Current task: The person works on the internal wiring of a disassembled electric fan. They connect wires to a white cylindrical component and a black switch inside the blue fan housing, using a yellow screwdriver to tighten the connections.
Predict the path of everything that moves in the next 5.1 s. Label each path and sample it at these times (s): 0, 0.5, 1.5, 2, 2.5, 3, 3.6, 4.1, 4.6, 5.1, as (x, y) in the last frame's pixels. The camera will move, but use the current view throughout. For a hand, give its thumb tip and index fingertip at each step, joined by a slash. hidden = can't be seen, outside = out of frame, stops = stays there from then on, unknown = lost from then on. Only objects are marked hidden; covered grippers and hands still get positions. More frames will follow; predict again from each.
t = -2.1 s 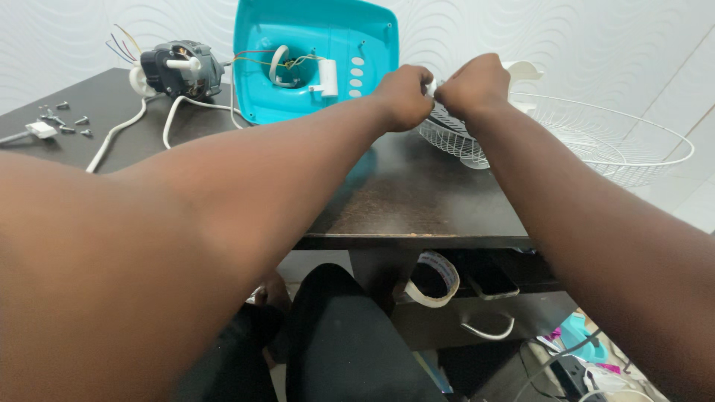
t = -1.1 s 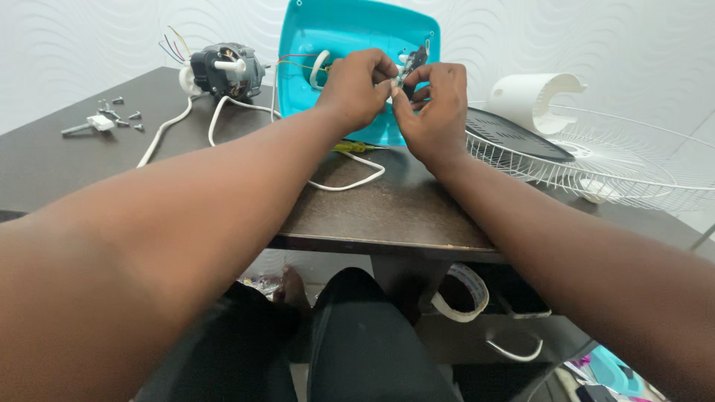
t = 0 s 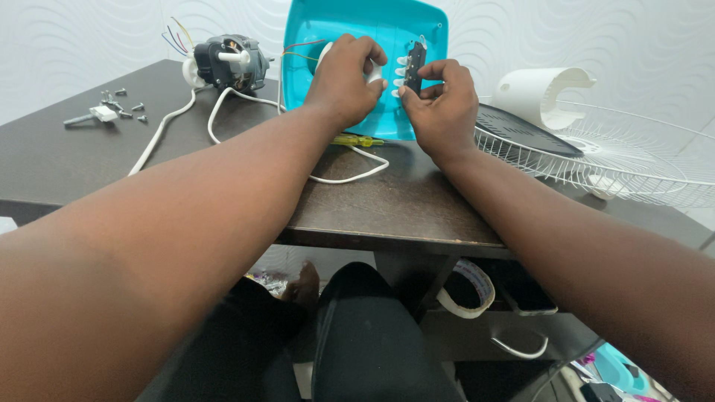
black push-button switch: (413, 69) (410, 71) (404, 72) (404, 73) (403, 73) (403, 74) (399, 64) (390, 72) stops
left hand: (382, 86)/(379, 63) (381, 87)/(373, 53) (381, 92)/(402, 52) (377, 98)/(401, 55) (377, 98)/(401, 56) (379, 98)/(398, 56) (377, 68)/(383, 52) (377, 41)/(377, 31) (276, 62)/(273, 65) (260, 70)/(256, 74)
right hand: (400, 91)/(425, 71) (396, 96)/(415, 80) (401, 100)/(413, 68) (403, 113)/(411, 75) (398, 109)/(413, 72) (398, 104)/(415, 66) (384, 95)/(392, 91) (359, 120)/(368, 121) (360, 123)/(369, 124) (323, 116)/(330, 116)

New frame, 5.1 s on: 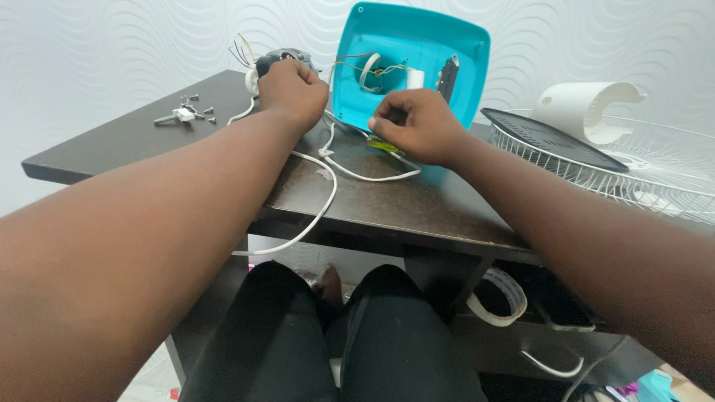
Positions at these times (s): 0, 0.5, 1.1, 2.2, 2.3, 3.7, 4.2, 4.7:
small metal screw: hidden hidden hidden hidden hidden hidden (358, 79) (400, 65)
left hand: (318, 85)/(315, 88) (315, 83)/(312, 88) (315, 82)/(311, 87) (178, 69)/(176, 77) (172, 82)/(172, 83) (207, 65)/(204, 68) (361, 70)/(363, 79) (398, 57)/(401, 63)
right hand: (375, 126)/(380, 127) (320, 119)/(327, 112) (322, 121)/(327, 116) (321, 118)/(327, 115) (318, 118)/(325, 115) (328, 108)/(334, 108) (362, 78)/(368, 71) (403, 67)/(410, 65)

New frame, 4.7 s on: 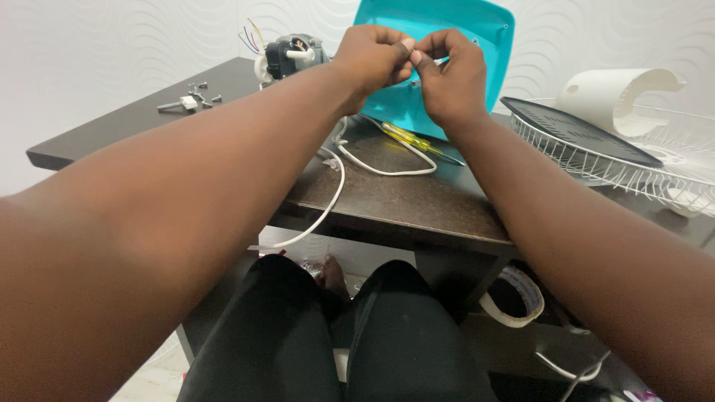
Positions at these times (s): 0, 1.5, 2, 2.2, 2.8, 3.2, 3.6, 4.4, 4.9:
left hand: (409, 43)/(412, 49) (430, 96)/(441, 48) stops
right hand: (414, 53)/(422, 51) (485, 40)/(494, 37) (482, 35)/(493, 43) (479, 37)/(493, 39) (484, 45)/(490, 37) (488, 47)/(490, 38) (484, 45)/(492, 40) (485, 46)/(489, 31) (483, 44)/(495, 31)

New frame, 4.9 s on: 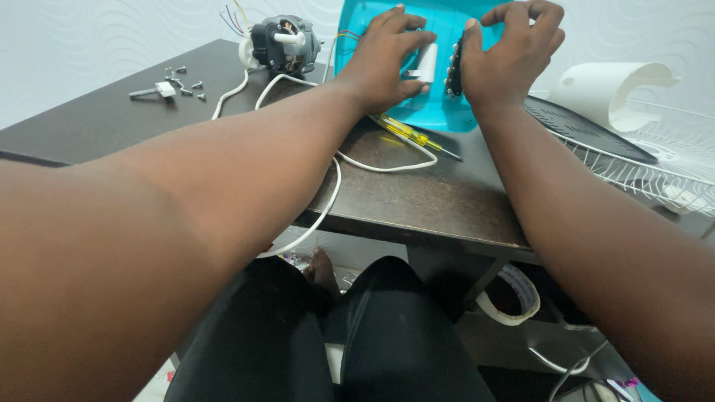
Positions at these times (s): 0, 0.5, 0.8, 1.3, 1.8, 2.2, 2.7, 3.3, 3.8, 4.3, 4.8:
yellow screwdriver: (416, 135) (416, 135) (421, 140) (453, 64) (515, 12) (528, 17) (520, 22) (516, 13) (523, 12) (520, 13) (518, 17)
right hand: (477, 37)/(490, 24) (391, 124)/(410, 121) (397, 140)/(402, 128) (458, 21)/(462, 30) outside/(503, 7) (510, 14)/(515, 7) (506, 23)/(517, 13) (493, 8)/(509, 10) (505, 23)/(512, 9) (504, 26)/(506, 11) (502, 31)/(507, 11)

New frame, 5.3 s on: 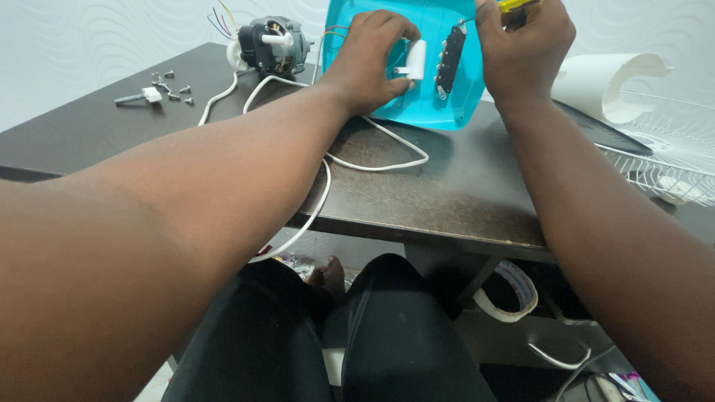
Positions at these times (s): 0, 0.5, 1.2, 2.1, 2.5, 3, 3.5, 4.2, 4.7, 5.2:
yellow screwdriver: (507, 6) (514, 15) (511, 6) (515, 22) (519, 11) (514, 13) (513, 7) (512, 7) (514, 21) (513, 17)
right hand: (486, 7)/(500, 11) (488, 18)/(494, 11) (492, 20)/(494, 7) (497, 20)/(503, 20) (497, 8)/(500, 9) (493, 8)/(499, 7) (500, 22)/(501, 7) (489, 4)/(502, 8) (501, 27)/(508, 20) (501, 27)/(503, 19)

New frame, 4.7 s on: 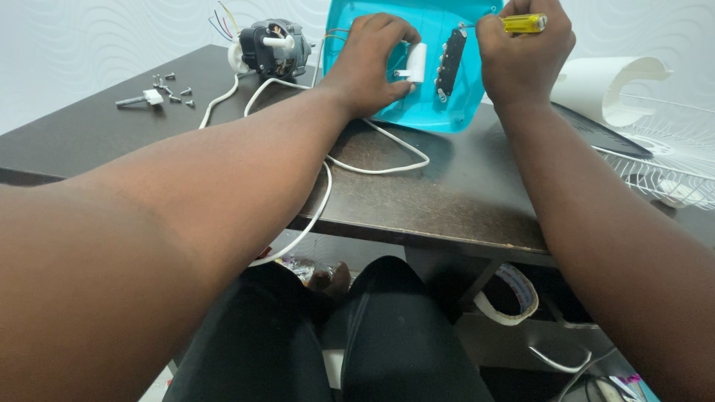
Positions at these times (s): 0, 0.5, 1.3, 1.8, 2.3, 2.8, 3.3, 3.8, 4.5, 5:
yellow screwdriver: (514, 23) (513, 19) (521, 11) (503, 10) (502, 8) (503, 6) (509, 13) (506, 10) (511, 19) (444, 49)
right hand: (501, 29)/(508, 22) (501, 29)/(503, 21) outside/(515, 2) (480, 9)/(496, 13) (474, 6)/(482, 1) (479, 2)/(486, 6) (474, 2)/(498, 19) (477, 15)/(488, 11) (479, 5)/(495, 21) (411, 43)/(420, 51)

